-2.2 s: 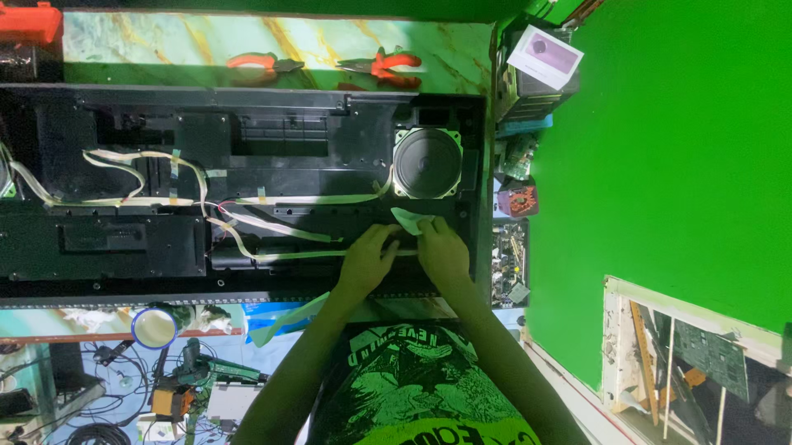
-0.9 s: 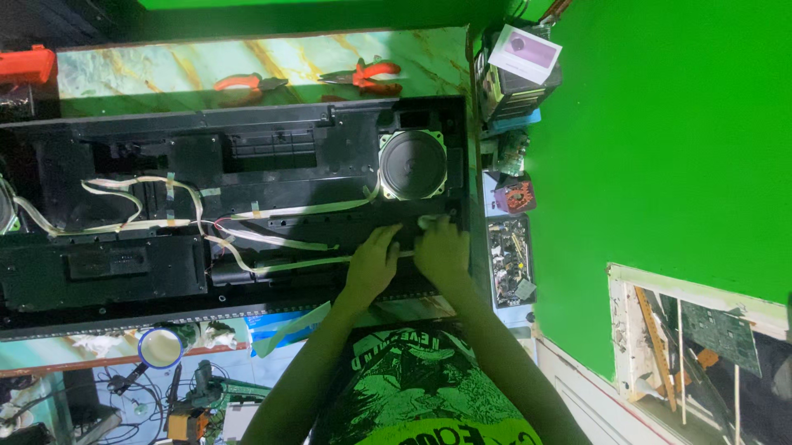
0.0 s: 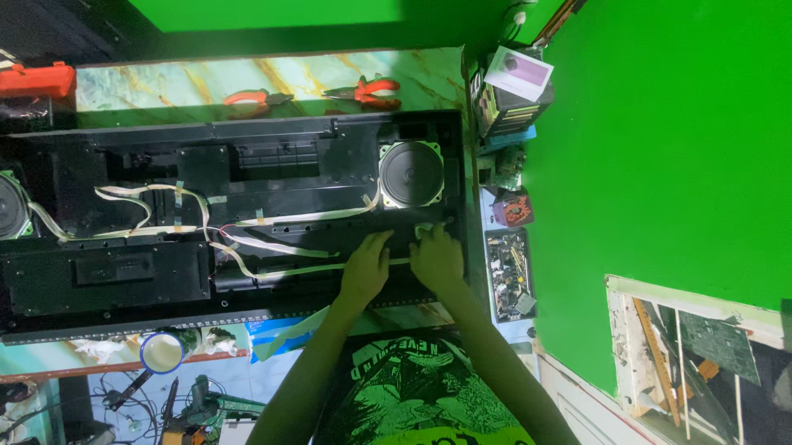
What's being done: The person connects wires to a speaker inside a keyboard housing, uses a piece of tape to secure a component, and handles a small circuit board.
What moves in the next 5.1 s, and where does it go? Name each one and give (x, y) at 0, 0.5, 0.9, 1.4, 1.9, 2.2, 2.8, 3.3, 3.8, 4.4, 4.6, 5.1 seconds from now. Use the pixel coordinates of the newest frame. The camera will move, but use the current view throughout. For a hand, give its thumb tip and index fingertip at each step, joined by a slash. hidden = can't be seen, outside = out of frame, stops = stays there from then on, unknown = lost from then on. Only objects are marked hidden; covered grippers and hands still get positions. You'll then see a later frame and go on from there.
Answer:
small white cleaning wipe: (423, 230) (417, 233) (394, 239) (392, 239) (385, 243) (385, 244) (392, 242) (418, 242) (387, 243) (380, 247) (383, 251) (379, 256)
left hand: (386, 250)/(390, 231) (386, 251)/(388, 232) (383, 249)/(384, 233) (380, 248)/(384, 234) (378, 251)/(381, 231) (379, 257)/(384, 234) (379, 255)/(382, 236) (386, 260)/(386, 239) (381, 258)/(380, 241) (374, 260)/(374, 249) (377, 261)/(377, 251) (370, 260)/(372, 248)
right hand: (413, 247)/(423, 234) (414, 251)/(418, 238) (398, 251)/(405, 236) (392, 258)/(398, 239) (392, 254)/(393, 237) (389, 258)/(390, 238) (397, 256)/(400, 246) (426, 257)/(421, 245) (392, 258)/(388, 243) (382, 254)/(381, 243) (385, 258)/(388, 253) (389, 256)/(380, 242)

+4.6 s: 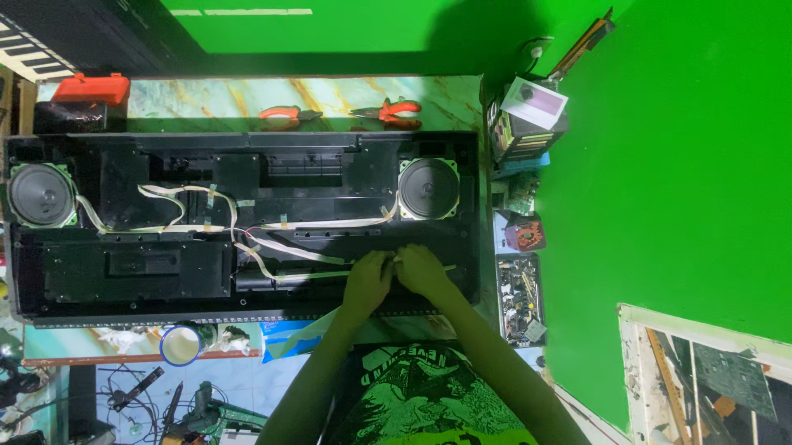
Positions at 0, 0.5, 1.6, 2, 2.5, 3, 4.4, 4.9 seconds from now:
small white cleaning wipe: (396, 257) (392, 262) (389, 264) (405, 261) (405, 264) (405, 266) (443, 269) (451, 267)
left hand: (391, 264)/(391, 255) (384, 263)/(387, 252) (384, 267)/(386, 256) (395, 269)/(399, 255) (380, 270)/(379, 260) (395, 267)/(395, 258) (438, 275)/(436, 263) (453, 277)/(451, 267)
right hand: (398, 265)/(400, 260) (402, 262)/(394, 249) (389, 270)/(392, 264) (411, 264)/(415, 256) (387, 268)/(387, 263) (413, 267)/(414, 260) (455, 278)/(454, 272) (460, 272)/(460, 271)

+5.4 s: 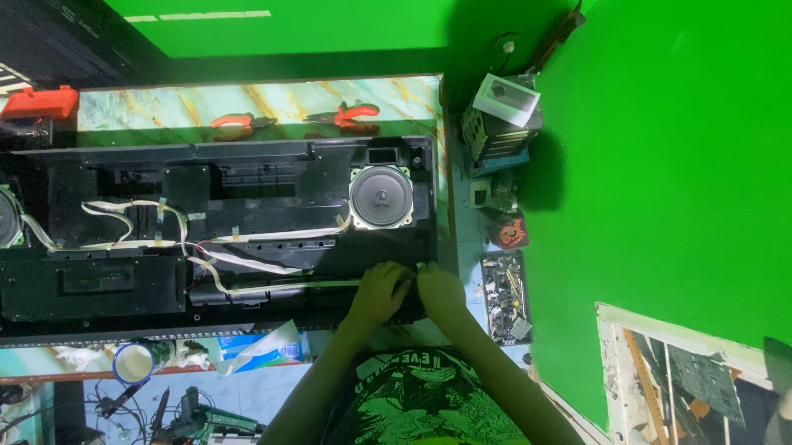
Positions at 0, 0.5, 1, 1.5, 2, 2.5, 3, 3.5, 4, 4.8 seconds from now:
small white cleaning wipe: (420, 266) (426, 271) (417, 295) (416, 289) (416, 287) (408, 290) stops
left hand: (406, 284)/(409, 274) (407, 289)/(409, 277) (405, 293)/(405, 281) (399, 295)/(399, 287) (399, 296)/(399, 288) (394, 296)/(395, 287) (397, 299)/(397, 290) (397, 298)/(396, 293) (402, 307)/(399, 292) (401, 307)/(398, 293)
right hand: (427, 282)/(425, 276) (429, 284)/(429, 279) (427, 303)/(427, 299) (431, 295)/(428, 290) (426, 290)/(426, 292) (414, 288)/(413, 287) (423, 297)/(422, 297) (414, 292)/(415, 294) stops

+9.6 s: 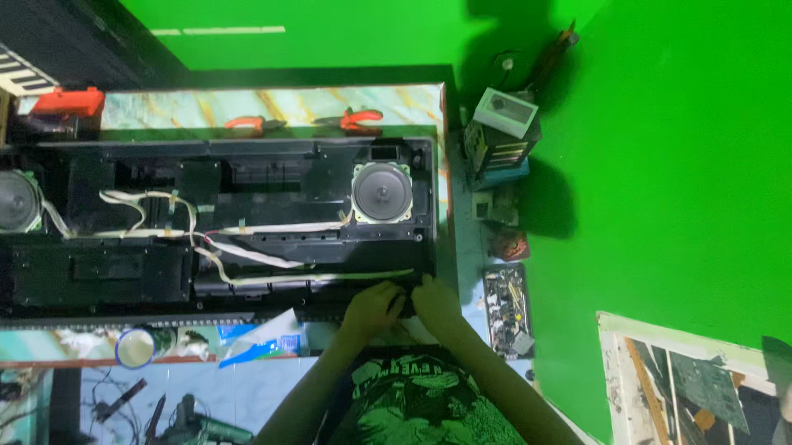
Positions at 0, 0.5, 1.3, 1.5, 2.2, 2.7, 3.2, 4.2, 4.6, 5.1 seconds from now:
small white cleaning wipe: hidden (418, 288) (419, 291) (420, 298) hidden hidden hidden (410, 309) (415, 307) (391, 300)
left hand: (402, 299)/(400, 291) (405, 305)/(406, 293) (405, 296)/(406, 284) (406, 297)/(407, 287) (406, 299)/(407, 290) (409, 295)/(409, 285) (410, 299)/(411, 284) (391, 310)/(391, 302) stops
right hand: (423, 301)/(421, 298) (431, 294)/(425, 284) (428, 298)/(426, 292) (428, 308)/(428, 307) (409, 322)/(425, 307) (423, 293)/(424, 287) (423, 309)/(426, 305) (423, 308)/(421, 304) (425, 310)/(424, 310) (393, 324)/(394, 303)

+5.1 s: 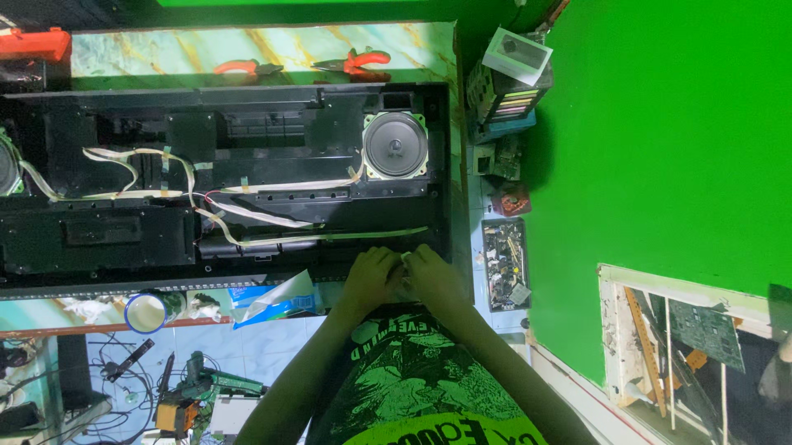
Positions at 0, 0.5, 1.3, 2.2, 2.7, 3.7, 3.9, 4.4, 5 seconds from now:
small white cleaning wipe: (406, 258) (395, 262) hidden (394, 264) (405, 236) (425, 232) (412, 230) (348, 219) hidden
left hand: (400, 270)/(400, 259) (382, 269)/(384, 258) (362, 271)/(365, 251) (383, 261)/(384, 250) (392, 250)/(392, 239) (392, 243)/(392, 235) (389, 243)/(389, 234) (352, 238)/(349, 228) (341, 230)/(338, 216)
right hand: (409, 282)/(409, 261) (401, 282)/(400, 267) (370, 280)/(373, 264) (400, 273)/(401, 269) (413, 248)/(408, 241) (434, 239)/(431, 233) (421, 237)/(419, 231) (357, 228)/(354, 221) (348, 228)/(348, 222)

